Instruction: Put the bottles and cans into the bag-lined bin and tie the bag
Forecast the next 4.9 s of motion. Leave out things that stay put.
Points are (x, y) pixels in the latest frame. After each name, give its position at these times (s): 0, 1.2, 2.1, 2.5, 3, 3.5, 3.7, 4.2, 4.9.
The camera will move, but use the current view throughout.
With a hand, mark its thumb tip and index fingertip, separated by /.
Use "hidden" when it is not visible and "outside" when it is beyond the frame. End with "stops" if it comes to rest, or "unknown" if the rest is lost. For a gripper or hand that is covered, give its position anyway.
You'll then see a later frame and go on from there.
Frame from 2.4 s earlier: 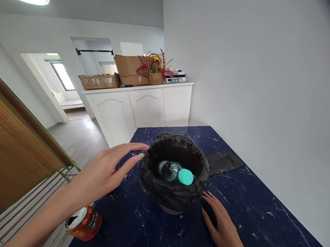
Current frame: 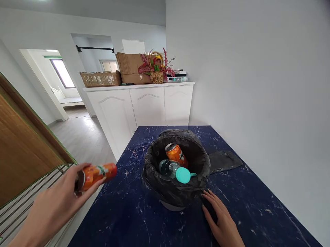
orange soda can: (96, 176) (183, 156) stops
left hand: (100, 179)/(89, 167) (134, 180)/(133, 171) (132, 205)/(130, 187) (131, 206)/(131, 190) (132, 207)/(132, 191) (131, 209)/(132, 191) (130, 209)/(132, 192) (130, 208)/(132, 192) (141, 157)/(141, 153)
right hand: (203, 208)/(201, 194) (204, 205)/(201, 193) (204, 206)/(201, 196) (205, 207)/(201, 198) (206, 210)/(202, 201) (206, 210)/(203, 200) (206, 209)/(202, 201) (204, 210)/(200, 202) (220, 162)/(230, 170)

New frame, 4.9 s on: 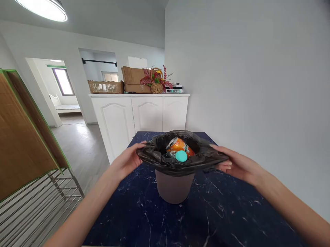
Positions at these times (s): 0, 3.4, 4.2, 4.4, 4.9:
black trash bag with bottles and cans: (180, 158) (124, 239) outside outside outside
left hand: (146, 146)/(146, 143) (35, 213)/(18, 227) outside (58, 240)/(62, 230) (108, 211)/(106, 217)
right hand: (211, 146)/(219, 154) (209, 177)/(213, 201) (207, 201)/(209, 224) (214, 193)/(215, 220) (158, 222)/(151, 232)

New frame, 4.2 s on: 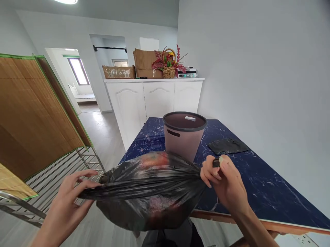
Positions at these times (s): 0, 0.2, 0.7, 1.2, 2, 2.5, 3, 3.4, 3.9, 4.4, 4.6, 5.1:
black trash bag with bottles and cans: (151, 191) (147, 191) (155, 193) (155, 192) (154, 195) (156, 193) (156, 194) (146, 196) (143, 207) (145, 205) (146, 202) (147, 202)
left hand: (97, 192)/(100, 191) (95, 181)/(97, 176) (131, 164)/(130, 169) (150, 175)/(152, 169) (158, 181)/(164, 184) (160, 178)/(160, 180) (154, 173)/(156, 179) (130, 154)/(133, 167) (138, 174)/(148, 177) (149, 184)/(127, 150) (144, 180)/(137, 155) (138, 174)/(140, 177)
right hand: (219, 159)/(219, 178) (226, 153)/(225, 174) (173, 174)/(167, 181) (164, 191)/(166, 164) (172, 171)/(173, 142) (200, 175)/(201, 156) (185, 174)/(177, 171) (169, 150)/(161, 160) (129, 190)/(134, 155) (148, 150)/(135, 166) (141, 153)/(135, 179) (158, 176)/(149, 181)

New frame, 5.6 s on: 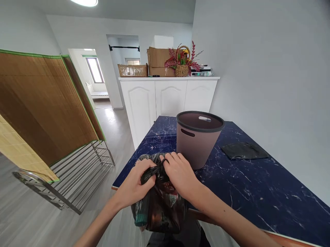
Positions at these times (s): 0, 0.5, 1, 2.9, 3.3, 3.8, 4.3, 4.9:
black trash bag with bottles and cans: (160, 199) (160, 203) (161, 205) (293, 191) (290, 190) (306, 194) stops
empty black trash bag: (244, 151) (244, 151) (244, 151) (244, 151) (244, 151) (244, 151) (242, 147) (222, 166)
left hand: (155, 174)/(156, 177) (157, 156)/(156, 150) (151, 159)/(152, 169) (145, 163)/(143, 168) (149, 164)/(147, 168) (149, 163)/(147, 168) (146, 164)/(144, 169) (144, 165)/(143, 170)
right hand: (169, 166)/(161, 159) (167, 160)/(154, 144) (182, 179)/(163, 174) (316, 188)/outside (319, 175)/(328, 179) (234, 175)/(232, 165) (217, 153)/(225, 152) (217, 181)/(211, 177)

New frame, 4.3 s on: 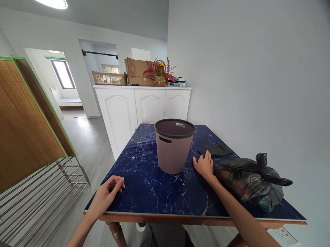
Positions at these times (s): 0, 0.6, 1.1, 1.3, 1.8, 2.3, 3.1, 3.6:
empty black trash bag: (214, 150) (199, 169) (186, 205) (184, 207) (157, 196) (171, 199) (166, 196) (163, 195)
left hand: (126, 179)/(124, 185) (124, 181)/(123, 187) (165, 189)/(167, 176) (164, 186)/(162, 194) (139, 165)/(141, 174) (157, 200)/(154, 176) (169, 206)/(158, 217) (134, 172)/(133, 181)
right hand: (195, 158)/(202, 156) (195, 186)/(191, 182) (202, 183)/(198, 193) (201, 179)/(199, 189) (183, 189)/(174, 188) (187, 175)/(181, 179) (184, 176)/(174, 175) (197, 186)/(191, 189)

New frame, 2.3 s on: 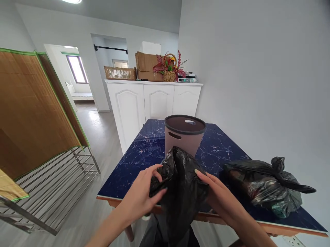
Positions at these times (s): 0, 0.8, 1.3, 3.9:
empty black trash bag: (179, 192) (175, 188) (172, 188) (200, 132)
left hand: (165, 191)/(162, 169) (178, 198)/(167, 207) (145, 163)/(143, 171) (173, 83)/(168, 81)
right hand: (196, 170)/(190, 173) (194, 170)/(183, 169) (207, 181)/(199, 184) (193, 124)/(188, 122)

